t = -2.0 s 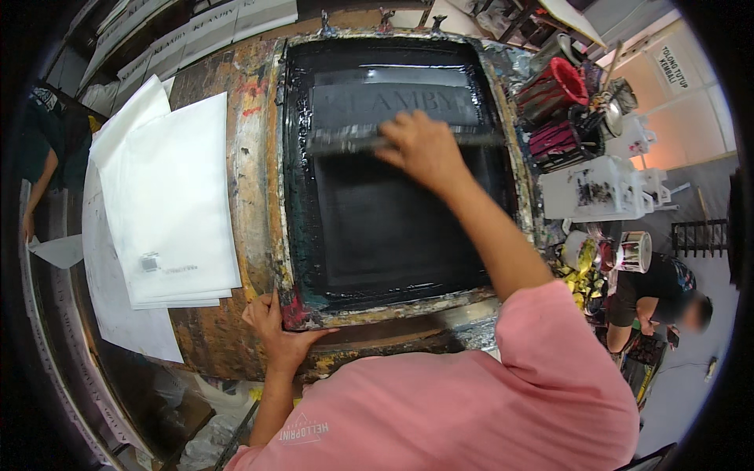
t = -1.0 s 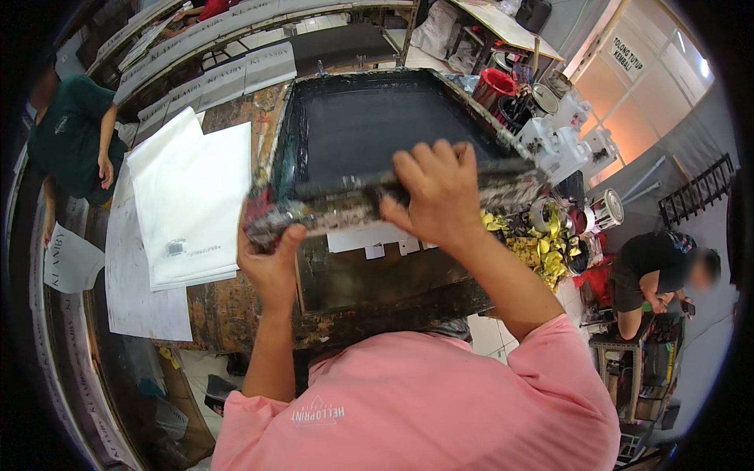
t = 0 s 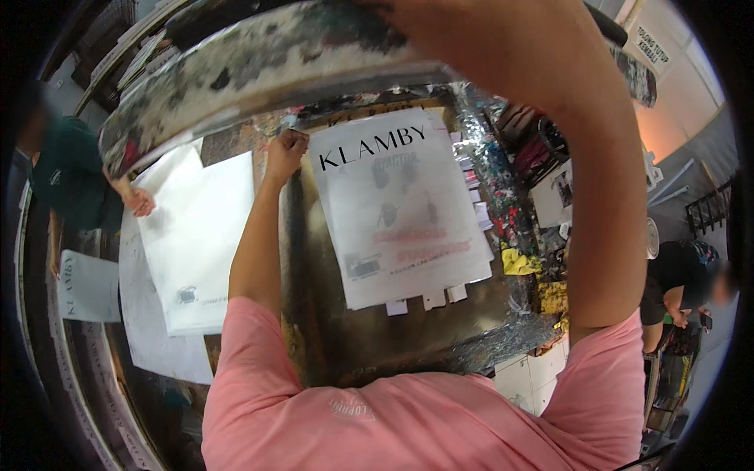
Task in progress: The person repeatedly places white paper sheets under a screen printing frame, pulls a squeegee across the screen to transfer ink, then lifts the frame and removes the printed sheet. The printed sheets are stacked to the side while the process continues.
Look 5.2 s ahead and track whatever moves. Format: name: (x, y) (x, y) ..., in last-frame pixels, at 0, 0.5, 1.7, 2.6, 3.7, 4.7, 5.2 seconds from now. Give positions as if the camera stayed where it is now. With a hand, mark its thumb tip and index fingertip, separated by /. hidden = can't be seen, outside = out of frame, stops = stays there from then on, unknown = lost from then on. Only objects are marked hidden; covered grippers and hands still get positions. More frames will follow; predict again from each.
wooden screen printing frame: (342, 65) (335, 116) (434, 147) (341, 178) (404, 211) (406, 205) (388, 166)
long black squeegee: (405, 26) (402, 32) hidden hidden (419, 259) (440, 292) (431, 105)
translucent white sheet: (401, 206) (247, 256) (92, 287) stops
translucent white sheet: (209, 241) (209, 241) (407, 210) (410, 218) hidden hidden (399, 282)
left hand: (304, 138)/(303, 142) (171, 307)/(173, 308) (462, 234)/(456, 201) (383, 286)/(370, 255) (354, 350)/(308, 312) (351, 338)/(298, 298) (236, 222)/(201, 191)
right hand: outside/(448, 12) (394, 42)/(455, 46) (407, 57)/(486, 91) (376, 59)/(453, 72) (407, 276)/(404, 249) (423, 308)/(426, 286) (397, 120)/(449, 82)

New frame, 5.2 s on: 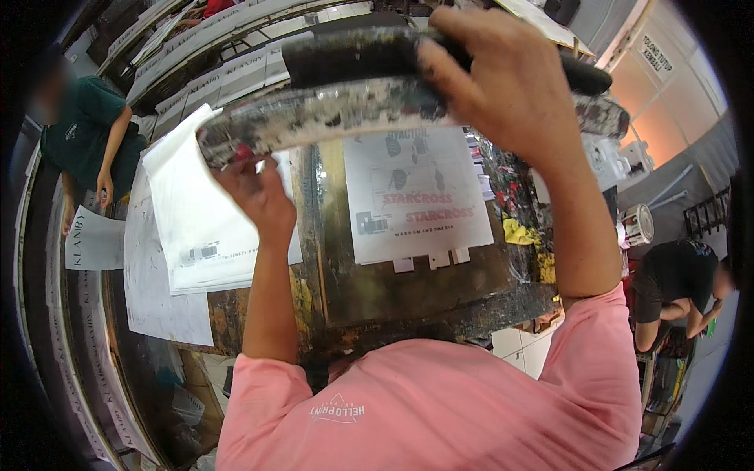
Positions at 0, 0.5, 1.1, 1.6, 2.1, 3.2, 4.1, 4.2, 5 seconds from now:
wooden screen printing frame: (406, 106) (394, 26) (372, 71) (390, 91) (392, 71) (377, 97) (410, 176) (409, 175) (409, 181)
long black squeegee: (442, 53) outside (430, 8) (454, 34) hidden hidden (415, 144) (407, 105) (404, 108)
translucent white sheet: (416, 188) (412, 184) (274, 215) (101, 235) stops
translucent white sheet: (224, 212) (224, 212) (224, 212) (248, 198) (371, 175) (412, 180) hidden hidden hidden
left hand: (265, 160)/(233, 134) (344, 115)/(342, 111) (181, 240)/(184, 244) (277, 236)/(270, 213) (431, 204)/(431, 178) (382, 249)/(371, 221) (355, 303)/(312, 263) (357, 307)/(306, 262) (356, 316)/(315, 280)
right hand: (420, 57)/(454, 41) outside (412, 7)/(453, 17) (439, 33)/(458, 18) outside/(471, 33) outside/(452, 10) (417, 155)/(402, 141) (402, 109)/(389, 99) (390, 116)/(385, 102)

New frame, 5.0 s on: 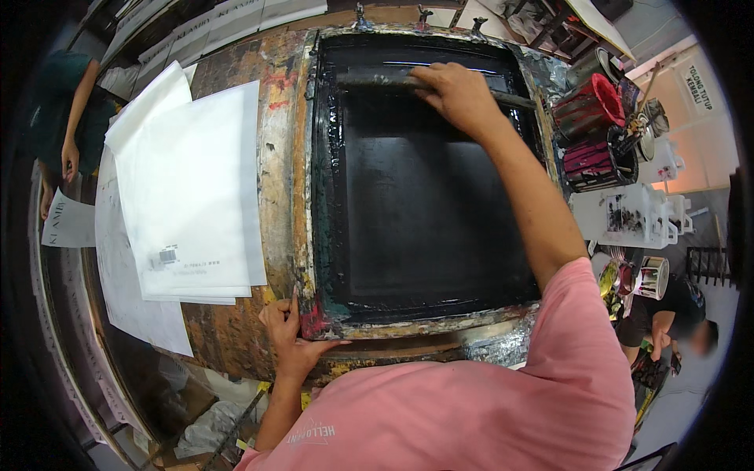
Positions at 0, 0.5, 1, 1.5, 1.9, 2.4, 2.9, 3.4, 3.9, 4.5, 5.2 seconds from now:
wooden screen printing frame: (430, 183) (427, 189) (434, 192) (470, 248) (624, 146) hidden hidden (670, 31) hidden (613, 144) (533, 94)
long black squeegee: (438, 86) (435, 89) (450, 303) (490, 325) (633, 9) hidden hidden hidden hidden (667, 47) hidden
translucent white sheet: hidden hidden hidden hidden (503, 349) (445, 152) (439, 156) (430, 161) (427, 175) (247, 202) (334, 369)
left hand: (348, 342)/(302, 298) (346, 345)/(302, 309) (342, 328)/(309, 297) (326, 349)/(256, 271) (292, 117)/(293, 104) (351, 58)/(352, 47) (356, 63)/(354, 58) (347, 71)/(344, 59) (327, 75)/(327, 77) (153, 273)/(156, 269) unknown
right hand: (419, 93)/(414, 73) (406, 96)/(416, 80) (427, 313)/(429, 285) (443, 329)/(477, 316) unknown

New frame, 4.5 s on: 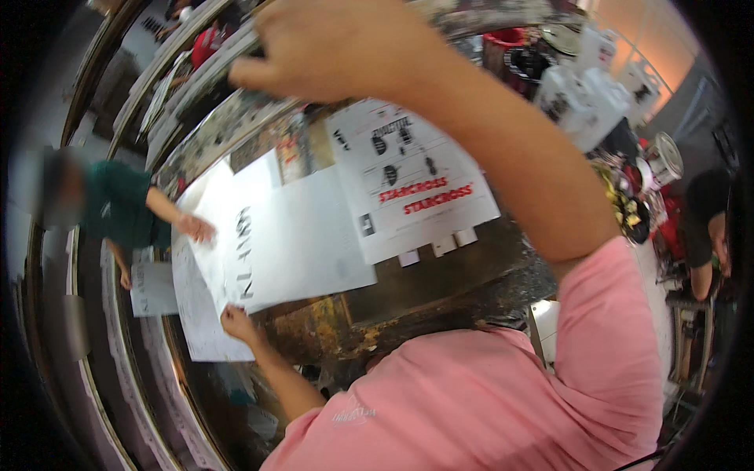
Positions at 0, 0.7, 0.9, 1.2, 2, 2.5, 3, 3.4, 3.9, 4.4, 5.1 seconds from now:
wooden screen printing frame: (324, 82) (388, 76) (378, 55) (352, 44) (358, 20) (367, 13) (354, 22) (364, 19) (373, 20) (387, 4) (364, 10)
long black squeegee: (289, 53) outside stops
translucent white sheet: (295, 241) (315, 269) (315, 269) (315, 269) (315, 269) (315, 269) (315, 269) (315, 269) hidden hidden hidden
ink-stained yellow rag bundle: (619, 198) (619, 198) (619, 198) (619, 198) (616, 227) (415, 101) (374, 70) (350, 83) (405, 58) (288, 110) (296, 129)
left hand: (227, 304)/(230, 303) (197, 100)/(197, 84) (197, 96)/(192, 81) (194, 66)/(188, 64) (208, 14)/(195, 26) (212, 6)/(199, 25) (199, 33)/(182, 29) (195, 22)/(182, 29) (205, 11)/(190, 25) outside/(217, 10) (211, 12)/(200, 44)
right hand: (244, 60)/(300, 50) (241, 90)/(248, 81) (331, 98)/(320, 53) (575, 226)/(578, 188) (632, 244)/(643, 206) (434, 91)/(437, 74) (379, 54)/(381, 49) (369, 71)/(368, 68) (406, 53)/(420, 43) (306, 87)/(305, 81) (307, 105)/(301, 103)

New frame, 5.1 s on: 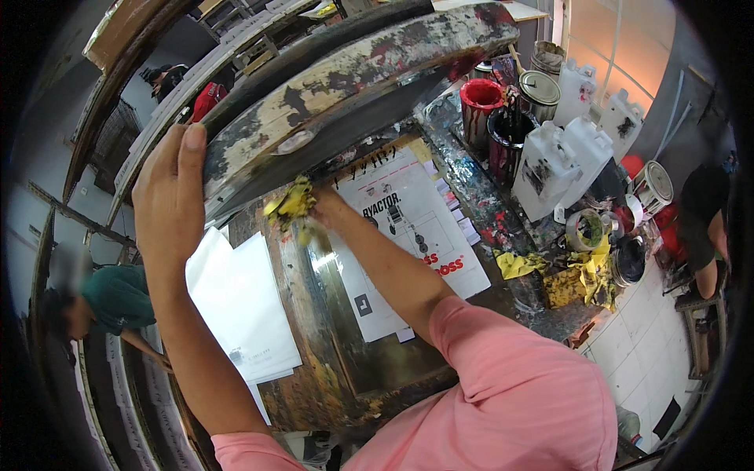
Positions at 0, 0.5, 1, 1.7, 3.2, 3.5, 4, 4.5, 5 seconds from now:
wooden screen printing frame: (342, 106) (352, 128) (377, 186) (297, 230) (309, 197) (299, 226) (304, 235) (324, 240) (316, 244)
long black squeegee: (306, 53) (306, 53) (306, 53) (343, 124) hidden hidden hidden (353, 138) (347, 140)
translucent white sheet: (250, 306) (250, 306) (250, 306) (250, 306) (250, 306) (403, 249) (394, 254) (391, 272) (395, 254)
ink-stained yellow rag bundle: (292, 204) (521, 272) (565, 290) stops
left hand: (190, 125)/(187, 146) (213, 142)/(192, 120) (257, 198)/(240, 196) (336, 335)/(330, 315) (340, 312)/(324, 294) (391, 310)/(366, 274) (458, 339)/(430, 294) (330, 310)/(298, 279) (407, 309)/(383, 285)
right hand: (301, 181)/(295, 178) (537, 282)/(533, 234) (591, 275)/(605, 248) (283, 182)/(311, 148) (229, 108)/(307, 86) (271, 174)/(314, 125) (256, 186)/(305, 148) (298, 211)/(321, 157) (287, 213)/(314, 159)

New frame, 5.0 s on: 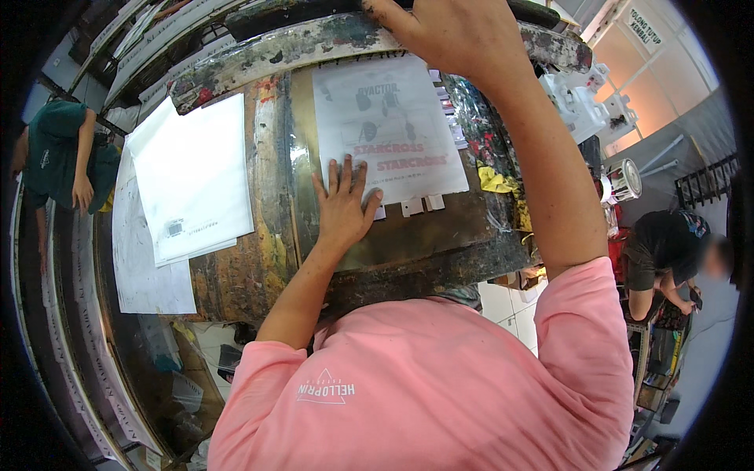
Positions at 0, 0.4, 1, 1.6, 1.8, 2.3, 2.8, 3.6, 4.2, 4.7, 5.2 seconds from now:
wooden screen printing frame: (371, 41) (379, 103) (385, 135) (386, 124) (386, 123) (380, 38) outside (345, 15) (331, 0) outside (324, 26)
long black squeegee: (395, 6) (409, 140) (398, 176) (386, 94) (416, 179) outside outside outside hidden hidden hidden
translucent white sheet: (386, 130) (381, 199) (381, 199) (381, 199) (381, 199) (381, 199) (385, 137) (195, 214) (131, 156) (131, 156) hidden
translucent white sheet: (194, 179) (194, 179) (194, 179) (194, 179) (194, 179) (194, 179) (194, 179) (194, 179) (323, 141) (354, 136) (387, 131)
left hand: (378, 193)/(359, 162) (306, 203)/(272, 172) (337, 269)/(289, 239) (339, 262)/(283, 216) (335, 253)/(280, 212) (216, 116)/(211, 95) (311, 77)/(308, 79) (144, 278)/(131, 288) (390, 171)/(385, 131) unknown
right hand: outside (401, 151)/(404, 101) (393, 189)/(388, 161) (374, 94)/(384, 87) (405, 188)/(412, 172) outside outside outside outside outside outside

